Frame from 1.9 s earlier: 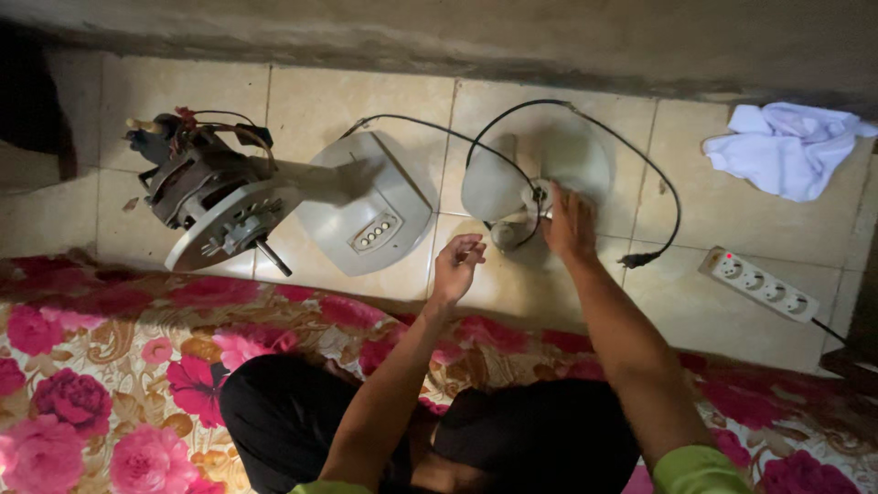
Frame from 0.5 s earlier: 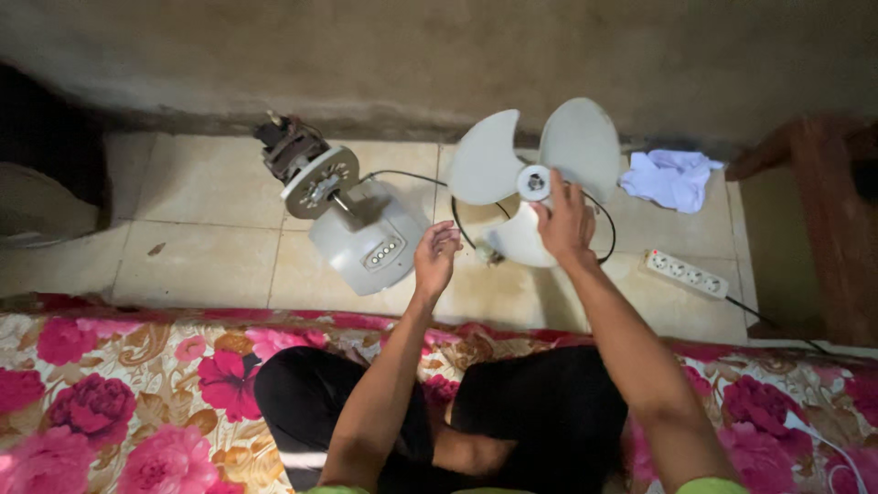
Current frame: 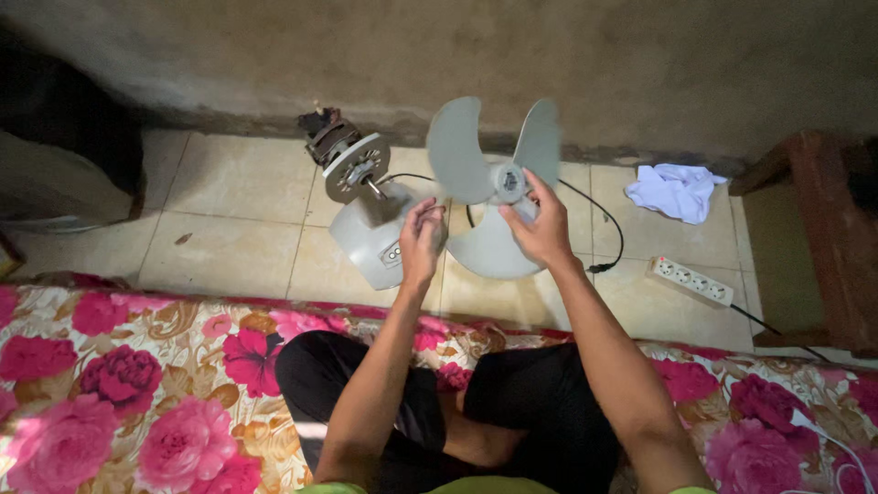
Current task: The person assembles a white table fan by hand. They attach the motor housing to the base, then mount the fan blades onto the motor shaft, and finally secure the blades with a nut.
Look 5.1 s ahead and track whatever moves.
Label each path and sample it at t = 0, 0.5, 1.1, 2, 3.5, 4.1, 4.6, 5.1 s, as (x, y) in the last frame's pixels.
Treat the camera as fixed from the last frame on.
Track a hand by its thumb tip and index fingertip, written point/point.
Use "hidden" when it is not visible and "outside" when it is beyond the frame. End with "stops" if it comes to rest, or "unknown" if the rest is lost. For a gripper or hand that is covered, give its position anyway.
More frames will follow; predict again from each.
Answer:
white three-blade fan propeller: (509, 181) (515, 211) (517, 209) (504, 223) (485, 221) (502, 209) (473, 210) (463, 205)
left hand: (433, 219)/(432, 203) (422, 220)/(414, 200) (431, 226)/(425, 200) (502, 266)/(485, 197) (479, 261)/(482, 192) (386, 234)/(371, 202) (359, 209)/(330, 190) (371, 185)/(356, 169)
right hand: (503, 212)/(525, 172) (543, 222)/(513, 242) (541, 225)/(508, 229) (533, 222)/(529, 196) (510, 235)/(500, 216) (498, 227)/(481, 215) (491, 226)/(475, 223) (482, 221)/(462, 211)

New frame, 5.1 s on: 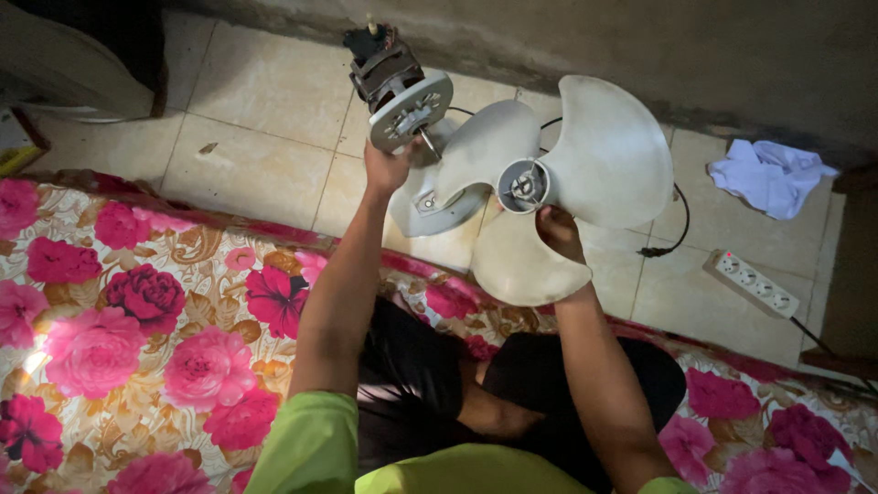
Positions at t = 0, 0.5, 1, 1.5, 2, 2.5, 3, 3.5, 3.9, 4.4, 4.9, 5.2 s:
white three-blade fan propeller: (524, 185) (531, 178) (521, 177) (521, 177) (512, 169) (471, 148) (435, 123) (455, 108) (483, 104) (444, 97) (419, 83) (408, 78)
table fan body with motor and base: (416, 140) (427, 141) (429, 150) (435, 154) (431, 147) (378, 137) (342, 107) (330, 117) (334, 119) (326, 117) (334, 122) (343, 122)
left hand: (419, 142)/(404, 122) (411, 142)/(392, 103) (413, 153)/(385, 131) (415, 155)/(400, 129) (417, 112)/(410, 107) (348, 74)/(336, 62) (310, 52)/(301, 43) (284, 47)/(273, 38) (261, 39)/(247, 36) (260, 43)/(246, 39) (300, 46)/(287, 39) (315, 51)/(303, 45)
right hand: (544, 209)/(521, 191) (544, 203)/(525, 176) (536, 208)/(534, 195) (528, 205)/(524, 208) (516, 199)/(517, 200) (481, 176)/(481, 150) (444, 154)/(445, 136) (467, 138)/(465, 120) (500, 127)/(463, 111) (450, 123)/(447, 101) (412, 114)/(426, 90) (396, 105)/(419, 90)

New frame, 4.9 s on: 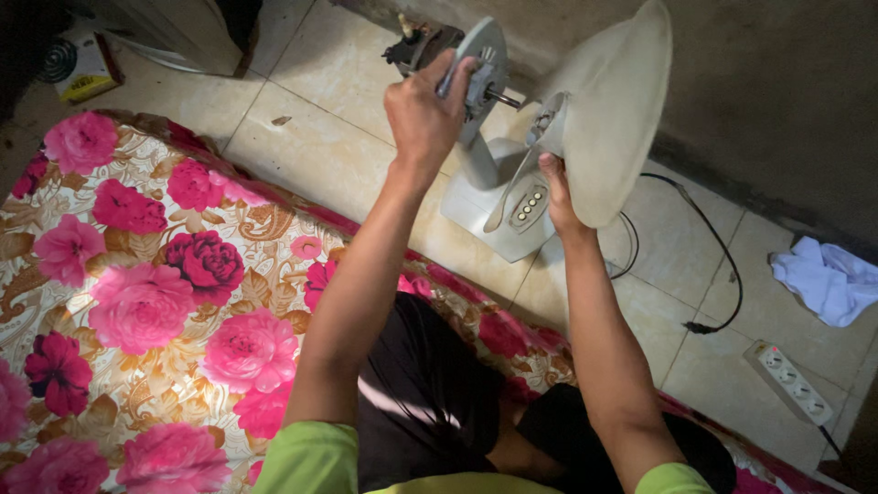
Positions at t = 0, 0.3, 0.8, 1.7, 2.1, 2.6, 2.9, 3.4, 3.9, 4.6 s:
white three-blade fan propeller: (560, 126) (556, 120) (547, 123) (546, 118) (560, 120) (554, 119) (556, 116) (555, 118) (531, 119) (528, 114)
table fan body with motor and base: (471, 144) (480, 148) (475, 149) (475, 151) (474, 151) (477, 149) (478, 149) (485, 152) (495, 142) (501, 86)
left hand: (469, 62)/(455, 50) (481, 71)/(468, 60) (478, 73)/(463, 64) (475, 76)/(461, 63) (475, 74)/(460, 63) (482, 76)/(468, 65) (480, 77)/(470, 67) (488, 81)/(477, 70) (501, 85)/(491, 75) (500, 87)/(492, 73)
right hand: (544, 156)/(560, 134) (535, 145)/(559, 134) (528, 142)/(559, 111) (537, 139)/(546, 125) (557, 146)/(570, 125) (546, 142)/(563, 124) (547, 137)/(566, 124) (544, 142)/(556, 133) (513, 135)/(546, 88) (509, 136)/(547, 85)

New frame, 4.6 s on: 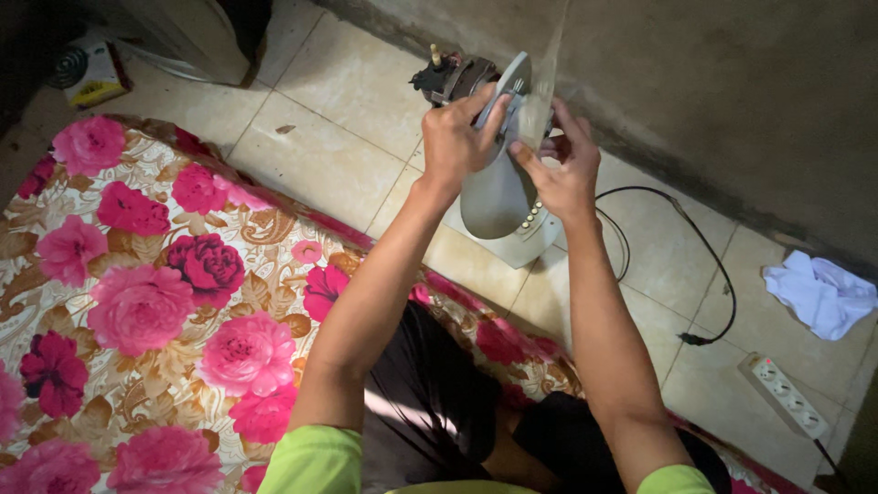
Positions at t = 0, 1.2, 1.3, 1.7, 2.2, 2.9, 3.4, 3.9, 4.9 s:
white three-blade fan propeller: (530, 126) (534, 129) (533, 129) (530, 127) (518, 129) (516, 133) (512, 127) (512, 133) (512, 138)
table fan body with motor and base: (505, 99) (493, 174) (509, 95) (513, 94) (500, 108) (499, 110) (502, 95) (498, 106) (497, 104)
left hand: (503, 100)/(496, 87) (510, 104)/(504, 87) (510, 106)/(503, 89) (514, 107)/(509, 91) (461, 100)/(483, 98) (469, 158)/(474, 105) (499, 95)/(491, 87) (493, 105)/(498, 74) (494, 94)/(492, 76)
right hand: (511, 146)/(548, 99) (532, 155)/(544, 108) (525, 156)/(545, 109) (520, 145)/(538, 118) (507, 151)/(546, 107) (508, 167)/(547, 111) (504, 163)/(542, 106) (506, 164)/(542, 109) (526, 196)/(572, 142)

